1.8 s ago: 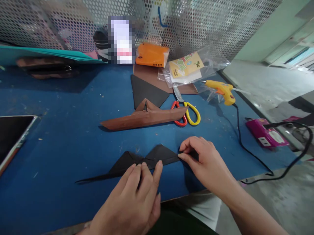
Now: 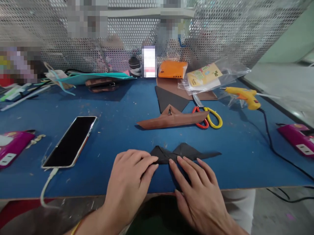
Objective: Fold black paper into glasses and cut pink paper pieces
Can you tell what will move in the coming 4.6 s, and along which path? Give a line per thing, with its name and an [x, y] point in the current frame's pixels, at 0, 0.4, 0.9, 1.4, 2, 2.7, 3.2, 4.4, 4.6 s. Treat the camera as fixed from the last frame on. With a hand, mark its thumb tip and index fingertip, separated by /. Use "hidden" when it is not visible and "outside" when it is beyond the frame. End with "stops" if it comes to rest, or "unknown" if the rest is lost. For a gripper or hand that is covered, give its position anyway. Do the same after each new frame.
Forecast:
left hand: [152, 161]/[158, 159] [156, 155]/[153, 164] [153, 156]/[149, 163] [146, 156]/[141, 163] [166, 194]/[166, 167] [143, 182]/[142, 161] [170, 193]/[166, 166] [176, 183]/[176, 161] [177, 182]/[175, 159]
right hand: [176, 186]/[169, 162] [173, 187]/[166, 163] [171, 187]/[162, 162] [166, 187]/[159, 162] [164, 191]/[158, 167] [169, 190]/[161, 165] [174, 189]/[167, 165] [185, 186]/[177, 163] [188, 185]/[180, 162]

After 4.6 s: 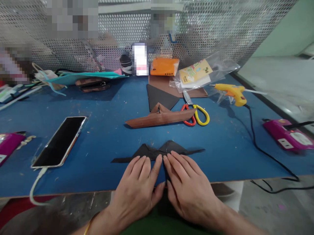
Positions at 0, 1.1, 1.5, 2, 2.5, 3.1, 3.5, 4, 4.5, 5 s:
left hand: [160, 178]/[159, 157] [176, 187]/[163, 158] [174, 180]/[171, 157] [175, 185]/[167, 157] [157, 187]/[149, 161] [149, 184]/[143, 159] [129, 178]/[126, 160] [129, 164]/[135, 159] [161, 182]/[160, 160] [163, 181]/[159, 157]
right hand: [169, 181]/[164, 159] [183, 163]/[176, 153] [179, 170]/[176, 155] [173, 176]/[168, 157] [164, 179]/[158, 160] [162, 176]/[155, 163] [163, 178]/[156, 162] [164, 177]/[156, 162] [170, 175]/[164, 160] [189, 168]/[185, 155]

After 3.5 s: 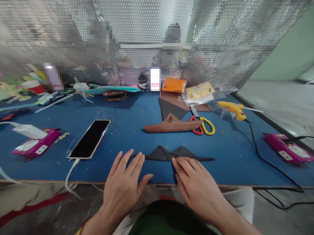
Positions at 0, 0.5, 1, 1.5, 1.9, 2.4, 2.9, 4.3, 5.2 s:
folded black paper strip with two peaks: [171, 155] [171, 155] [171, 155] [171, 154] [171, 154] [171, 153] [169, 154] [164, 153] [165, 123]
left hand: [149, 171]/[147, 156] [151, 158]/[154, 157] [177, 177]/[175, 159] [178, 176]/[174, 157] [179, 175]/[175, 157] [176, 177]/[172, 161] [159, 178]/[153, 159] [153, 152]/[152, 155] [165, 113]/[164, 120]
right hand: [178, 174]/[171, 161] [179, 174]/[171, 161] [184, 171]/[178, 160] [201, 168]/[196, 157] [201, 167]/[197, 156] [174, 185]/[171, 162] [170, 179]/[169, 161] [177, 154]/[171, 154] [170, 124]/[170, 128]

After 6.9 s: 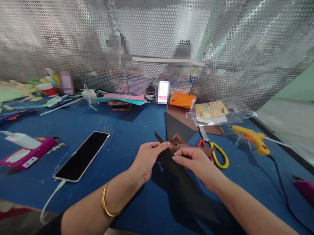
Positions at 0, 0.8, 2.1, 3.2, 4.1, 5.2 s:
folded black paper strip with two peaks: [170, 162] [179, 155] [174, 162] [174, 156] [172, 145] [175, 142]
left hand: [174, 142]/[170, 149] [178, 146]/[174, 158] [175, 147]/[170, 152] [174, 143]/[171, 148] [162, 137]/[164, 138] [163, 136]/[164, 137]
right hand: [171, 157]/[174, 162] [180, 146]/[181, 150] [174, 155]/[177, 160] [179, 157]/[185, 162] [202, 133]/[199, 128] [192, 138]/[189, 138]

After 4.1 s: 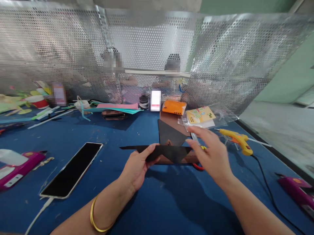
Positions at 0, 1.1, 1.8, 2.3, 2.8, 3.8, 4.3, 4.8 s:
folded black paper strip with two peaks: [165, 151] [167, 149] [183, 143] [186, 149] [180, 211] outside [177, 234] [175, 224]
left hand: [155, 144]/[157, 145] [156, 144]/[157, 144] [171, 145]/[171, 140] [168, 148]/[175, 152] [170, 207]/[176, 202] outside outside outside
right hand: [190, 139]/[187, 134] [181, 144]/[180, 143] [194, 133]/[197, 140] [195, 151]/[195, 148] outside outside outside outside

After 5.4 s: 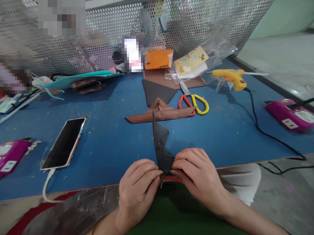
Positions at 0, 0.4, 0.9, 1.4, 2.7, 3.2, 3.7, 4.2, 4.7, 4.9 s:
folded black paper strip with two peaks: [165, 161] [164, 162] [163, 154] [163, 154] [163, 154] [164, 155] [164, 154] [164, 152] stops
left hand: [157, 173]/[163, 174] [158, 174]/[163, 177] [157, 164]/[156, 172] [160, 163]/[155, 165] [162, 180]/[165, 170] [159, 167]/[160, 171] [161, 167]/[160, 171] [160, 164]/[159, 170] [163, 162]/[155, 170] [163, 166]/[163, 162]

